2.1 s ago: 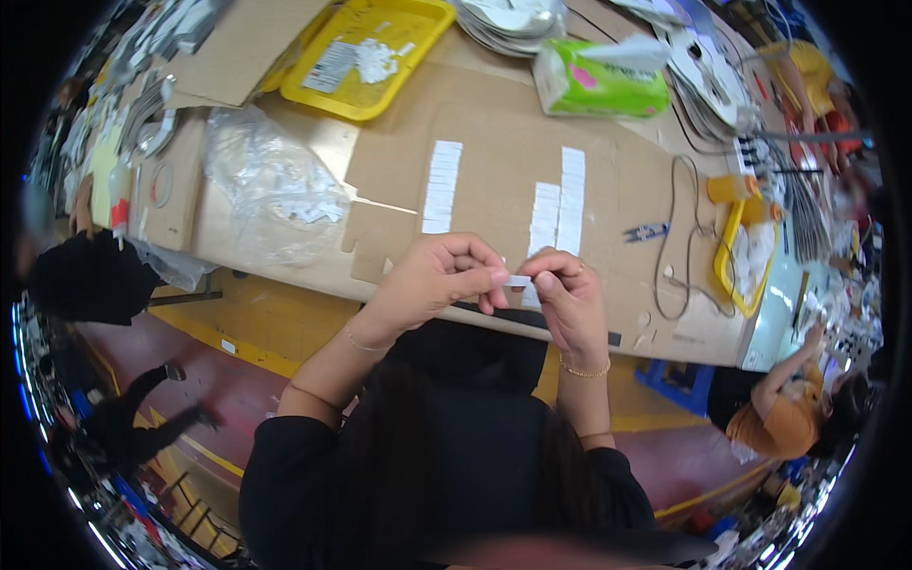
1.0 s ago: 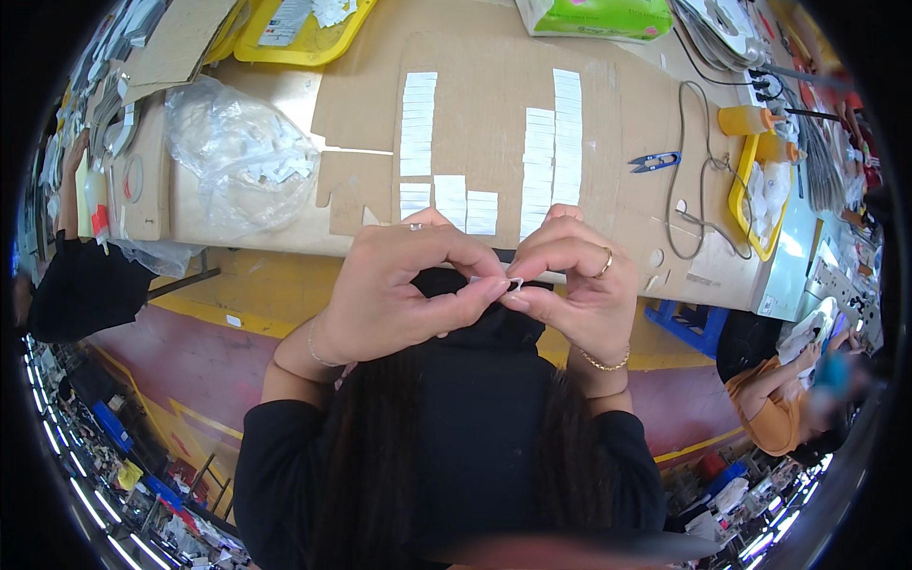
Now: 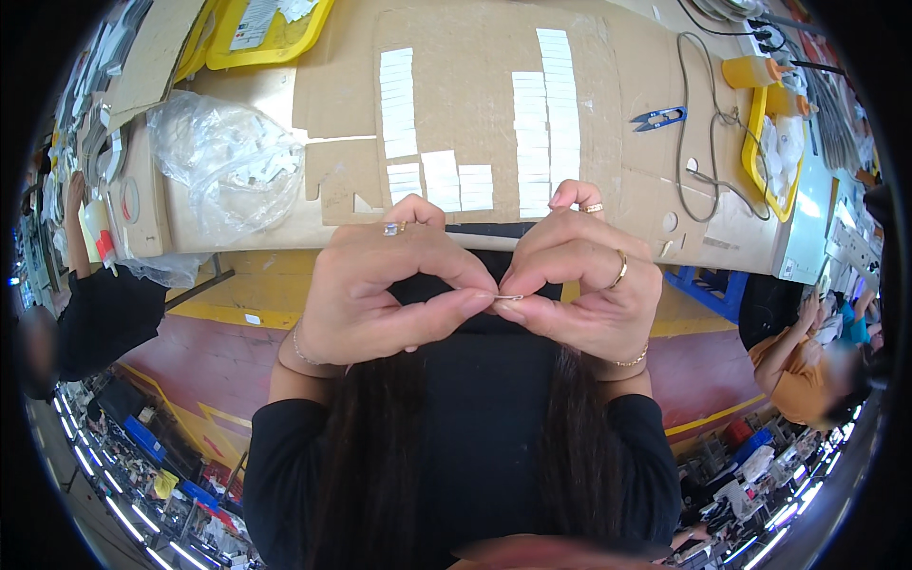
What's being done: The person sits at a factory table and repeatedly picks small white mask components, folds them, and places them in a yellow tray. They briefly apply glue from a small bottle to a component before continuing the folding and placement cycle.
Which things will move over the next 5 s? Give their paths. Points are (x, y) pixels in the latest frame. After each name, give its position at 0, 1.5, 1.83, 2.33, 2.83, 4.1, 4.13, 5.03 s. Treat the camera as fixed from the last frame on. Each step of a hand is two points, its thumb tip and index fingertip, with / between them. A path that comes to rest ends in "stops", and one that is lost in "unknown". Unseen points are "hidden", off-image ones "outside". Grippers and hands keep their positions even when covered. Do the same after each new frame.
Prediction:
small white strip: (507, 298) (430, 104) hidden hidden hidden hidden hidden hidden
left hand: (478, 302)/(480, 288) (402, 115)/(408, 115) (294, 6)/(280, 5) (428, 145)/(425, 129) (467, 175)/(469, 161) (469, 183)/(468, 172) (469, 182)/(468, 173) (468, 183)/(471, 158)
right hand: (489, 307)/(518, 290) (518, 183)/(529, 165) (492, 183)/(494, 166) (484, 177)/(491, 165) (489, 169)/(492, 157) (493, 185)/(494, 169) (493, 186)/(494, 170) (495, 176)/(497, 166)

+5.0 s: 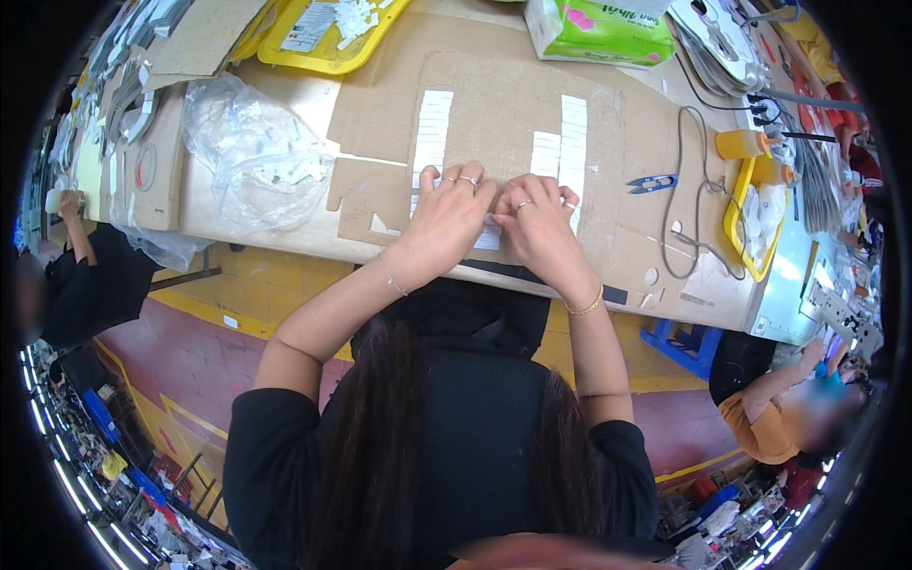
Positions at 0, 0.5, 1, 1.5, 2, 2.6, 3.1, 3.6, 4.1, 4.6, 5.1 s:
small white strip: (490, 218) (514, 237) (526, 266) (530, 278) (537, 317) (542, 326) (498, 274) (483, 221) (435, 177) (281, 46) hidden
left hand: (476, 221)/(483, 199) (503, 240)/(499, 238) (511, 272)/(506, 262) (510, 283)/(508, 275) (494, 316)/(510, 308) (499, 325)/(507, 314) (480, 278)/(473, 268) (457, 239)/(449, 232) (418, 179)/(412, 176) (271, 56)/(274, 57) (311, 33)/(306, 31)
right hand: (503, 218)/(506, 210) (528, 233)/(535, 222) (535, 264)/(528, 256) (522, 290)/(532, 273) (517, 323)/(544, 307) (526, 340)/(546, 311) (503, 286)/(512, 279) (498, 261)/(507, 260) (510, 237)/(517, 228) (501, 250)/(507, 247) (510, 256)/(519, 257)

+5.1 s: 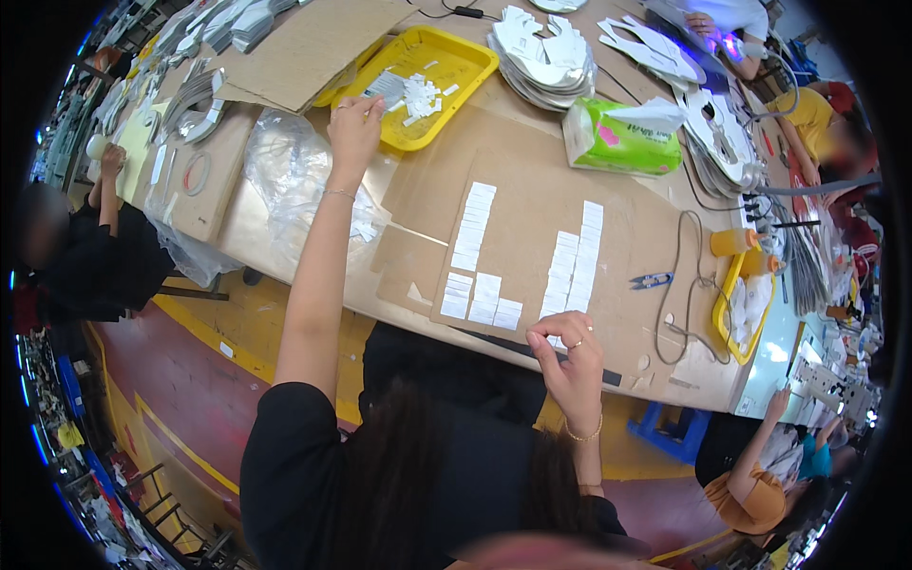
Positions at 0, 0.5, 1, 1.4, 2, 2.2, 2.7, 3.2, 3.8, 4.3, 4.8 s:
small white strip: (509, 304) (509, 304) hidden hidden hidden hidden (534, 296) (548, 324) (550, 348) (552, 360) (535, 354)
left hand: (382, 102)/(376, 98) (479, 265)/(483, 244) (480, 293)/(491, 275) (488, 289)/(499, 269) (498, 304)/(509, 283) (500, 307)/(505, 293) (522, 298)/(521, 291) (533, 324)/(533, 315) (530, 347)/(539, 340) (531, 362)/(545, 354) (519, 351)/(526, 344)
right hand: (531, 333)/(537, 334) (509, 318)/(514, 300) (496, 311)/(508, 303) (497, 299)/(504, 294) (502, 300)/(517, 295) (506, 305)/(523, 300) (555, 297)/(546, 288) (551, 329)/(548, 323) (537, 354)/(550, 342) (537, 363)/(554, 355) (537, 364)/(550, 360)

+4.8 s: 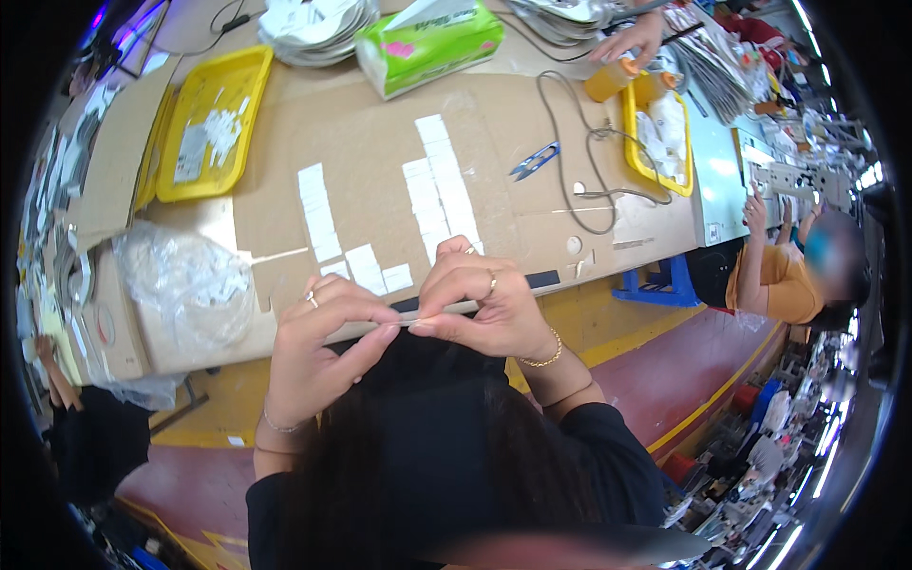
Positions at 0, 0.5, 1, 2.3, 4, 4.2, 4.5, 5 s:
small white strip: (408, 323) (396, 303) (380, 294) (367, 384) (405, 374) (405, 375) (403, 375) (383, 377)
glue bottle with orange cap: (608, 80) (608, 80) (619, 64) (437, 356) (451, 361) (451, 362) (450, 362) (439, 361)
left hand: (392, 328)/(392, 319) (380, 307)/(377, 303) (362, 295)/(360, 290) (352, 387)/(343, 383) (388, 376)/(381, 371) stops
right hand: (415, 332)/(428, 321) (530, 163)/(565, 135) (590, 72)/(621, 62) (418, 385)/(406, 341) (432, 390)/(418, 346) stops

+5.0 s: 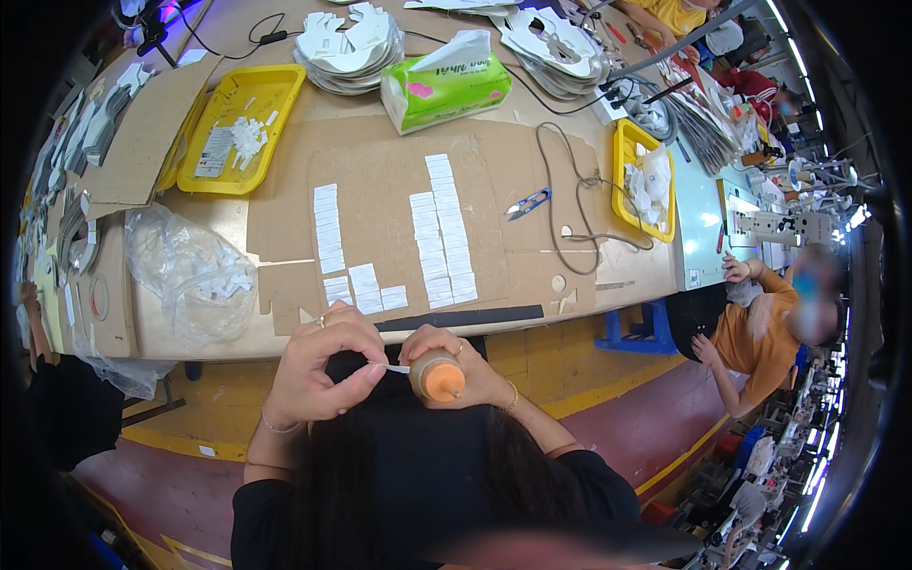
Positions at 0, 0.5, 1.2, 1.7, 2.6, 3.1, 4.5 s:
small white strip: (380, 370) (361, 368) (168, 455) (155, 386) hidden hidden hidden
glue bottle with orange cap: (428, 372) (418, 367) (171, 377) (155, 339) stops

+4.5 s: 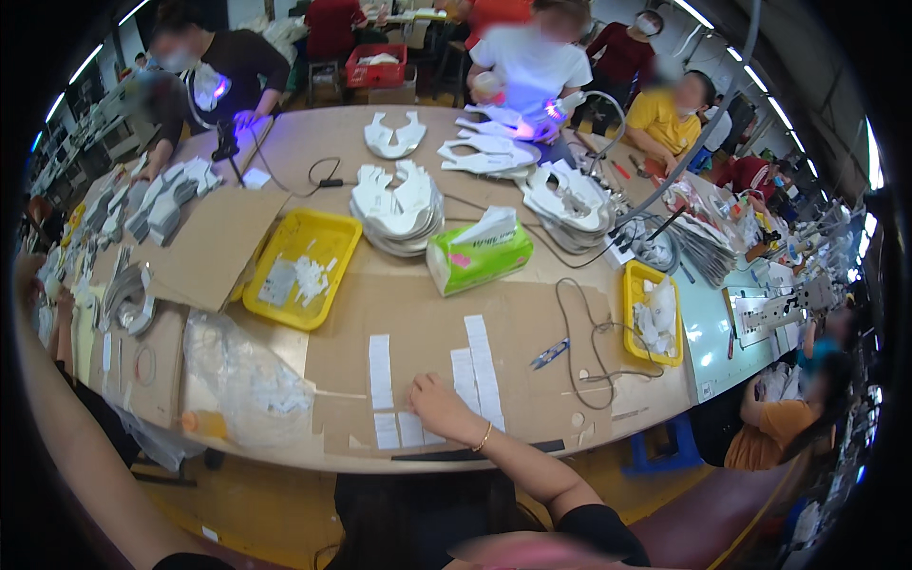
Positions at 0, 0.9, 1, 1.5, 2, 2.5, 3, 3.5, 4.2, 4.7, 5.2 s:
glue bottle with orange cap: (205, 423) (205, 423) (205, 423) (205, 423) (203, 415) (252, 493) (279, 476) stops
left hand: (58, 235)/(48, 206) (284, 500)/(271, 501) (280, 499)/(267, 501) (209, 438)/(173, 436) (211, 407)/(197, 401) (260, 482)/(249, 479) (290, 467)/(279, 464) (295, 468)/(279, 463) stops
right hand: (416, 405)/(415, 400) (403, 462)/(407, 457) (401, 464)/(406, 459) (409, 458)/(416, 455) (411, 465)/(417, 458) (436, 457)/(443, 453) (430, 459)/(436, 454) (389, 468)/(393, 462) (397, 460)/(399, 455) stops

